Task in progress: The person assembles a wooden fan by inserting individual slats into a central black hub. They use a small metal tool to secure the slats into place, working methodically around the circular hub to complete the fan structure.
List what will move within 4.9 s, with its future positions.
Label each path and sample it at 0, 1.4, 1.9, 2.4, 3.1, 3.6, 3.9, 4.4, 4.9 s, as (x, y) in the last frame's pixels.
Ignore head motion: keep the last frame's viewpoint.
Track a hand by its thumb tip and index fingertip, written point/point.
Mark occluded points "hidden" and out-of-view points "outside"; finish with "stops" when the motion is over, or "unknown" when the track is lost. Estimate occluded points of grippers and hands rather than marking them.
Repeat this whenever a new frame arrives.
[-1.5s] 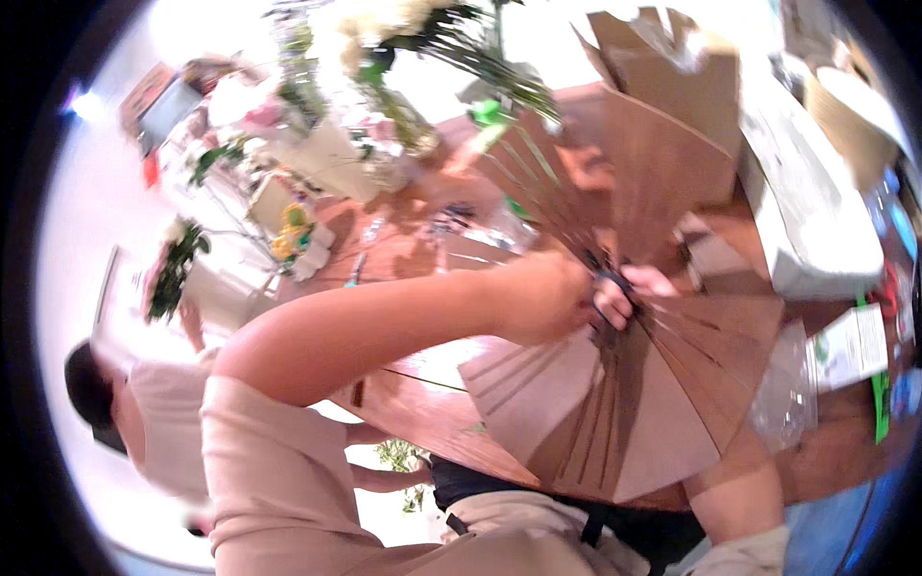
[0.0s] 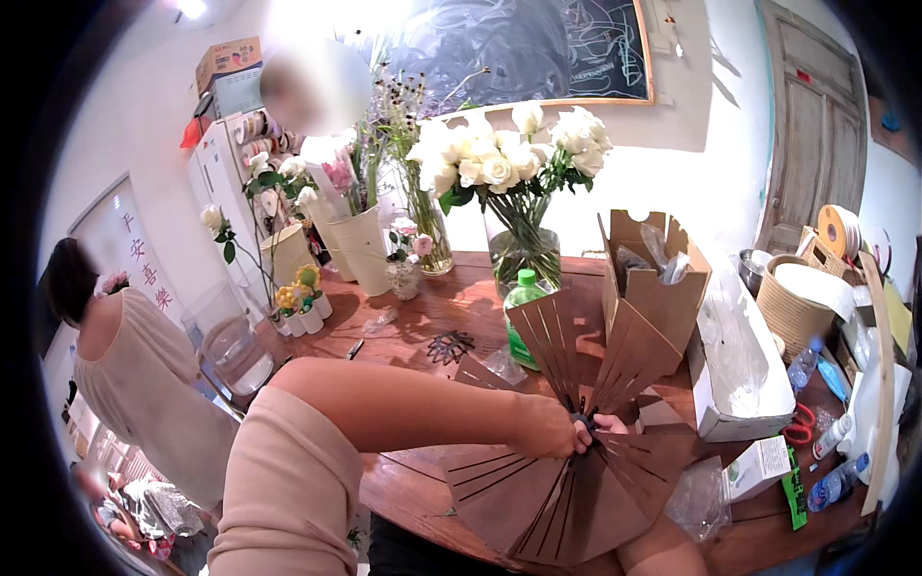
left hand: (549, 447)/(545, 444) (524, 457)/(521, 456) (547, 446)/(546, 457) (538, 455)/(540, 454) (533, 457)/(535, 461) (531, 455)/(550, 461) (533, 467)/(541, 469) (528, 464)/(522, 461) (531, 437)/(533, 430)
right hand: (594, 413)/(590, 441) (577, 416)/(581, 444) (579, 412)/(580, 445) (584, 414)/(582, 442) (582, 424)/(577, 447) (584, 411)/(578, 446) (580, 414)/(581, 445) (575, 418)/(577, 447) (580, 409)/(582, 443)

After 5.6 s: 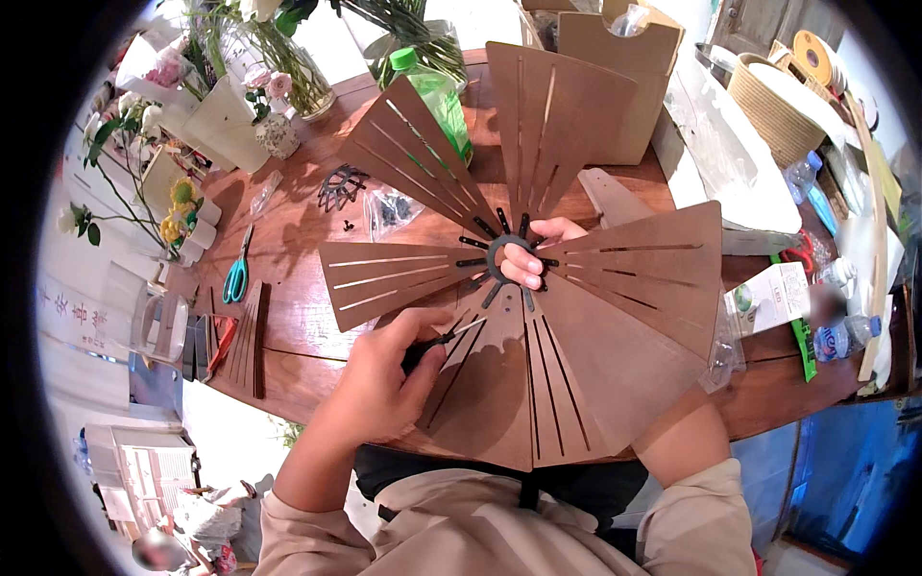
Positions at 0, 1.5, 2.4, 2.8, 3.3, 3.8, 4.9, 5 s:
brown wooden slatted fan with black hub: (513, 261) (510, 260) (503, 263) (502, 265) (501, 266) (495, 271) stops
small black-handled screwdriver: (439, 341) hidden (498, 302) (506, 293) (509, 294) (495, 307) (504, 308) (504, 309)
left hand: (437, 349)/(448, 325) (456, 310)/(449, 299) (497, 312)/(491, 310) (501, 299)/(496, 309) (491, 282)/(493, 269) (488, 319)/(482, 312) (504, 317)/(486, 322) (505, 317)/(486, 321)
right hand: (529, 221)/(546, 270) (524, 228)/(535, 272) (536, 229)/(507, 260) (529, 232)/(514, 267) (516, 238)/(508, 261) (514, 242)/(504, 268) (507, 241)/(492, 272) (504, 241)/(487, 272)

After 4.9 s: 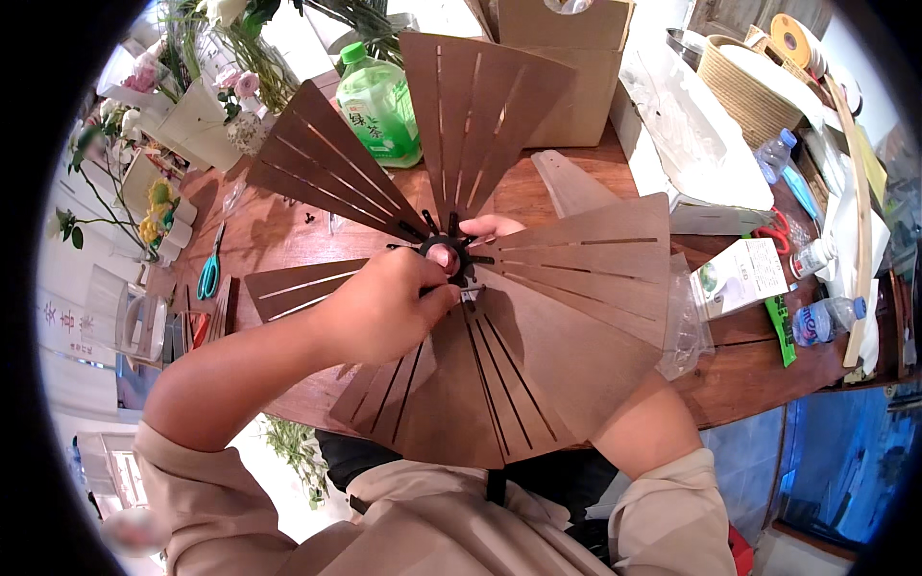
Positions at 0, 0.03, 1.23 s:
brown wooden slatted fan with black hub: (442, 258) (443, 258) (466, 260)
small black-handled screwdriver: (452, 291) (453, 292) (313, 288)
left hand: (452, 300)/(435, 306) (453, 300)/(435, 304) (336, 311)/(309, 314)
right hand: (460, 225)/(444, 256) (458, 225)/(440, 257) (497, 211)/(475, 255)

